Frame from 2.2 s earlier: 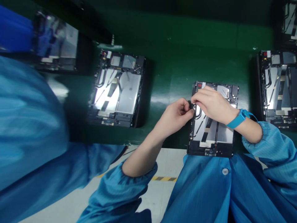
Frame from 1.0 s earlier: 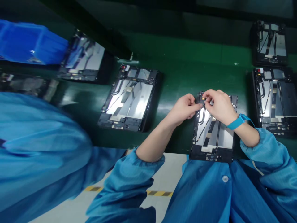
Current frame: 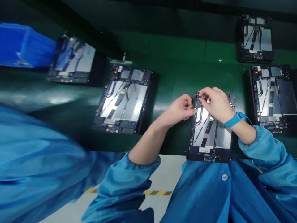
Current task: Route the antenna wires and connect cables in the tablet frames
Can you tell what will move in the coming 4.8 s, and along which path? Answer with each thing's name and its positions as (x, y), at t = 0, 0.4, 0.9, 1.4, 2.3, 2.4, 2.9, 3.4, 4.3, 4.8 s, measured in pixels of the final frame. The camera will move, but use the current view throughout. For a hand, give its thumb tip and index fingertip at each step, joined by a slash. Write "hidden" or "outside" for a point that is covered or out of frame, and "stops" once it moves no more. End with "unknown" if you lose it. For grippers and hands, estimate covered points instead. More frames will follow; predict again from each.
open tablet frame with silver panel: (212, 127) (212, 127) (212, 127) (211, 127) (97, 108) (77, 105) (41, 101) stops
open tablet frame with silver panel: (257, 38) (257, 38) (257, 38) (257, 38) (223, 33) (223, 34) (213, 34) (200, 68) (206, 103) (215, 125)
left hand: (198, 113)/(189, 104) (196, 114)/(190, 106) (197, 110)/(190, 103) (200, 104)/(192, 103) unknown
right hand: (203, 99)/(198, 98) (202, 98)/(197, 97) (207, 102)/(201, 100) (212, 105)/(211, 95) (219, 60)/(236, 50) (224, 57)/(240, 46) (225, 52)/(230, 50) (214, 83)/(217, 77) (232, 81)/(241, 73) (230, 84)/(227, 85)

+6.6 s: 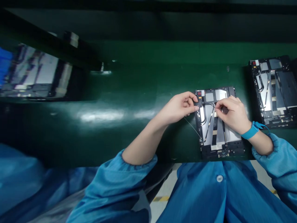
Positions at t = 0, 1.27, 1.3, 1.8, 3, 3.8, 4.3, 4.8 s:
left hand: (199, 109)/(196, 104) (197, 102)/(196, 107) (197, 102)/(196, 107) (209, 118)/(209, 112) (225, 104)/(226, 107) (225, 101)/(226, 104) (228, 102)/(226, 104) (201, 97)/(205, 92)
right hand: (218, 108)/(216, 110) (225, 108)/(226, 108) (225, 109)/(227, 108) (230, 102)/(225, 103) (237, 105)/(240, 105) (230, 105)/(234, 100) (229, 104)/(235, 100) (232, 101)/(236, 97)

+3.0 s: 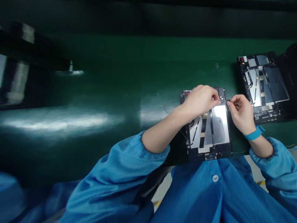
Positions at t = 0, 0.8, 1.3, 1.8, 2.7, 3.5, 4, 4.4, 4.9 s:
left hand: (216, 102)/(217, 105) (216, 99)/(217, 102) (219, 99)/(217, 102) (190, 96)/(194, 91) (191, 139)/(185, 123) (189, 129)/(180, 126) (189, 128)/(179, 127) (187, 123)/(179, 120) (187, 120)/(179, 115)
right hand: (228, 102)/(231, 102) (220, 102)/(225, 98) (220, 102)/(225, 98) (223, 99)/(226, 95) (193, 128)/(190, 132) (190, 116)/(185, 121) (190, 115)/(184, 120) (189, 108)/(183, 110) (192, 106)/(182, 104)

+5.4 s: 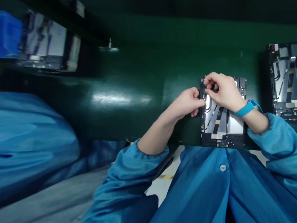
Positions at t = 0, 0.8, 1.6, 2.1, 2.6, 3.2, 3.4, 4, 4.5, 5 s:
open tablet frame with silver panel: (224, 112) (224, 113) (157, 90) (149, 82) stops
open tablet frame with silver panel: (286, 82) (286, 82) (286, 82) (287, 84) (281, 80) (224, 114) stops
left hand: (202, 106)/(197, 96) (211, 91)/(200, 89) (147, 70)/(141, 61) (273, 89)/(265, 85) (264, 89)/(248, 79) (205, 104)/(205, 101) (207, 99)/(208, 99) (195, 100)/(195, 98) (206, 97)/(204, 92) (205, 95)/(204, 92)
right hand: (210, 90)/(204, 86) (217, 87)/(212, 81) (246, 106)/(248, 89) (293, 102)/outside (295, 105)/outside (223, 82)/(231, 79) (221, 75)/(223, 78) (227, 93)/(223, 96) (226, 100)/(222, 103) (227, 101)/(223, 104)

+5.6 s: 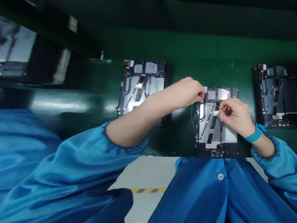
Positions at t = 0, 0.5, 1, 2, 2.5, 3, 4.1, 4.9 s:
left hand: (200, 99)/(199, 104) (210, 108)/(207, 105) (218, 107)/(213, 104) (227, 101)/(227, 105) (231, 101)/(232, 102) (226, 98)/(227, 101) (195, 99)/(193, 102) (199, 128)/(197, 118)
right hand: (224, 111)/(220, 112) (231, 101)/(227, 99) (234, 102)/(235, 101) (237, 104)/(243, 103) (235, 100)/(245, 99) (232, 102)/(237, 97) (234, 101)/(238, 97) (206, 128)/(206, 132)

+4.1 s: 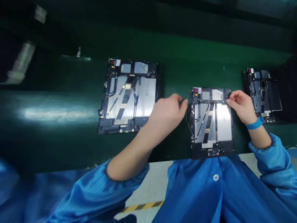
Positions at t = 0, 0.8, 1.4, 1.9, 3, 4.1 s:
left hand: (189, 101)/(187, 104) (194, 129)/(192, 119) (194, 134)/(189, 129) (194, 123)/(186, 122) (193, 116)/(184, 111) (194, 106)/(185, 98)
right hand: (226, 101)/(230, 98) (202, 129)/(201, 132) (195, 116)/(195, 121) (195, 112)/(193, 117) (194, 106)/(193, 109) (201, 101)/(197, 99)

